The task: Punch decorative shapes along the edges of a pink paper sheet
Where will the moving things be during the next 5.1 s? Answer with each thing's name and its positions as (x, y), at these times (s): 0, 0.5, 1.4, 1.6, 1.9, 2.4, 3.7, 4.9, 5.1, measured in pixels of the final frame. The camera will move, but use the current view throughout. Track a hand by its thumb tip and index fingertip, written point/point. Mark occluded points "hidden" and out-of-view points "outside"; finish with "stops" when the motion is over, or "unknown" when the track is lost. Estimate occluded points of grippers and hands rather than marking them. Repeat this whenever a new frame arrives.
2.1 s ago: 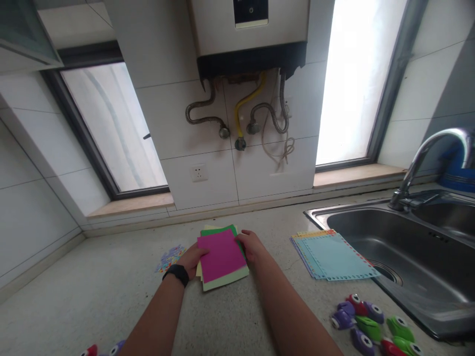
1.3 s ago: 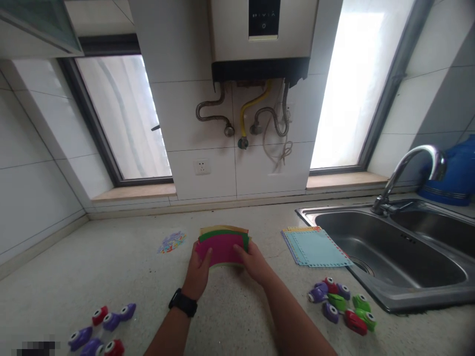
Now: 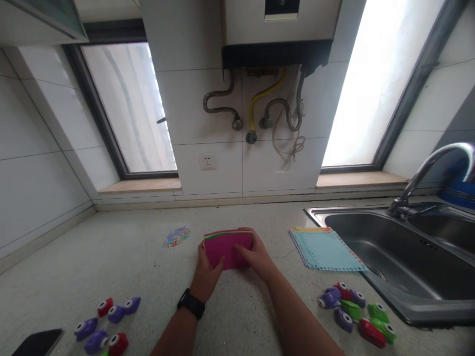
pink paper sheet: (228, 250) (229, 252) (230, 254) (231, 254) (230, 248) (235, 240) (234, 246) (236, 248) (239, 252)
left hand: (225, 253)/(211, 238) (208, 237)/(211, 233) (211, 231)/(214, 236) (212, 237)/(215, 236) (222, 246)/(219, 239) (228, 240)/(226, 239) (229, 321)/(218, 286) outside outside
right hand: (237, 246)/(239, 231) (235, 248)/(239, 232) (237, 246)/(239, 236) (236, 251)/(237, 240) (238, 246)/(239, 236) (247, 243)/(247, 231) (250, 303)/(260, 273) (250, 282)/(249, 256) (250, 282)/(250, 258)

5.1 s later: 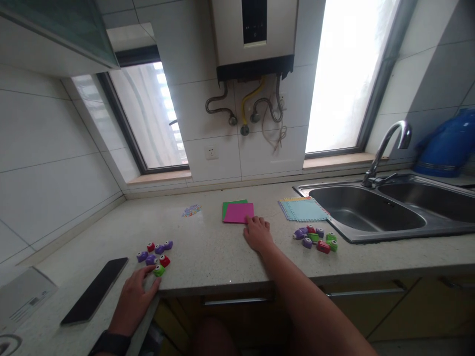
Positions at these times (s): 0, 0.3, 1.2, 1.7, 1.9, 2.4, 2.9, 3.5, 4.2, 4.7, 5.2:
pink paper sheet: (239, 213) (240, 213) (239, 219) (249, 241) (248, 245) (243, 240) (246, 236) (240, 241) (244, 243) (243, 233) (234, 215)
green craft punch: (160, 270) (160, 270) (166, 274) (193, 279) (203, 282) (233, 271) (261, 244) (269, 246) (270, 246) (270, 247) (247, 237)
left hand: (159, 276)/(155, 268) (159, 277)/(156, 269) (165, 279)/(165, 269) (194, 287)/(198, 271) (204, 294)/(208, 279) (236, 277)/(235, 265) (248, 247)/(247, 235) (230, 244)/(225, 236) (237, 248)/(230, 241) (238, 240)/(232, 222) (232, 225)/(222, 209)
right hand: (247, 228)/(247, 216) (246, 229)/(248, 221) (251, 227)/(249, 227) (268, 248)/(266, 252) (269, 251)/(266, 253) (262, 247)/(259, 247) (259, 245)/(260, 245) (272, 245)/(271, 246) (273, 245)/(270, 246) (272, 248)/(270, 245) (248, 241)/(244, 233)

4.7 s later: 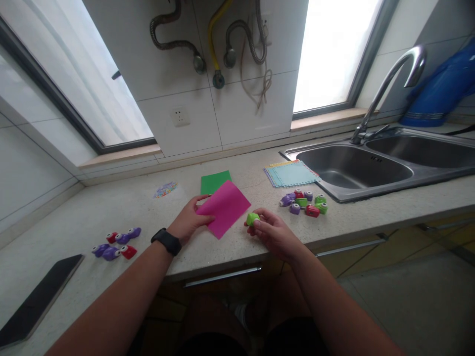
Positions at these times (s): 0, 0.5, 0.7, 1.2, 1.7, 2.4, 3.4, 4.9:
pink paper sheet: (223, 208) (208, 188) (205, 186) (200, 185) (207, 180) (202, 175) (197, 174) (181, 176)
green craft punch: (252, 220) (222, 211) (215, 199) (213, 192) (219, 184) (224, 173) (225, 176) (223, 178)
left hand: (215, 216)/(209, 197) (202, 201)/(192, 183) (191, 191)/(184, 179) (199, 188)/(206, 188) (207, 189)/(209, 202) (210, 185)/(212, 200) (209, 182)/(209, 197) (204, 183)/(207, 197)
right hand: (254, 222)/(252, 218) (222, 218)/(218, 209) (214, 201)/(213, 198) (213, 196)/(211, 193) (218, 189)/(218, 183) (224, 175)/(224, 171) (223, 178)/(225, 176) (219, 186)/(223, 176)

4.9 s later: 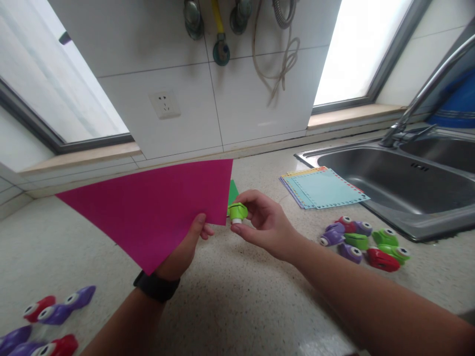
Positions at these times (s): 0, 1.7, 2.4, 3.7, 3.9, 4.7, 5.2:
pink paper sheet: (160, 203) (189, 203) hidden (203, 199) (201, 195) stops
left hand: (201, 213)/(207, 235) (213, 218)/(214, 229) unknown
right hand: (232, 230)/(238, 208) (228, 222)/(227, 214) (231, 210)/(232, 213) (229, 213)/(227, 215) (229, 216)/(224, 215) stops

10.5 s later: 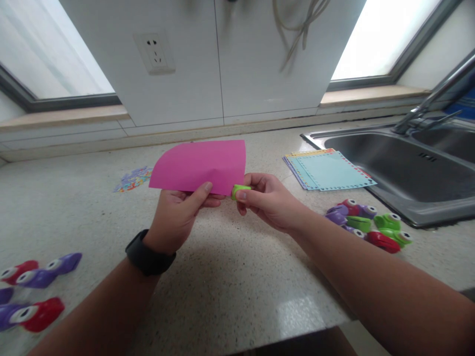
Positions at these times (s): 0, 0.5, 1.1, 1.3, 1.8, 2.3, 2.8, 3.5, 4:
pink paper sheet: (202, 166) (205, 171) (198, 159) (198, 165) (204, 173) (213, 171) (217, 168) (209, 173) (356, 126)
green craft punch: (240, 192) (244, 193) (246, 181) (245, 180) (238, 205) stops
left hand: (214, 182)/(216, 185) (215, 184)/(217, 181) (205, 177)/(207, 179) (200, 176)/(203, 175) (199, 180)/(200, 179) (202, 192)/(203, 202) (216, 198)/(213, 217) (216, 206)/(201, 229) unknown
right hand: (233, 195)/(237, 196) (234, 198)/(241, 196) (243, 177)/(245, 184) (241, 175)/(242, 184) (231, 206)/(236, 209) (238, 185)/(233, 194) (236, 180)/(240, 194) (234, 182)/(235, 191) (356, 157)/(330, 162)

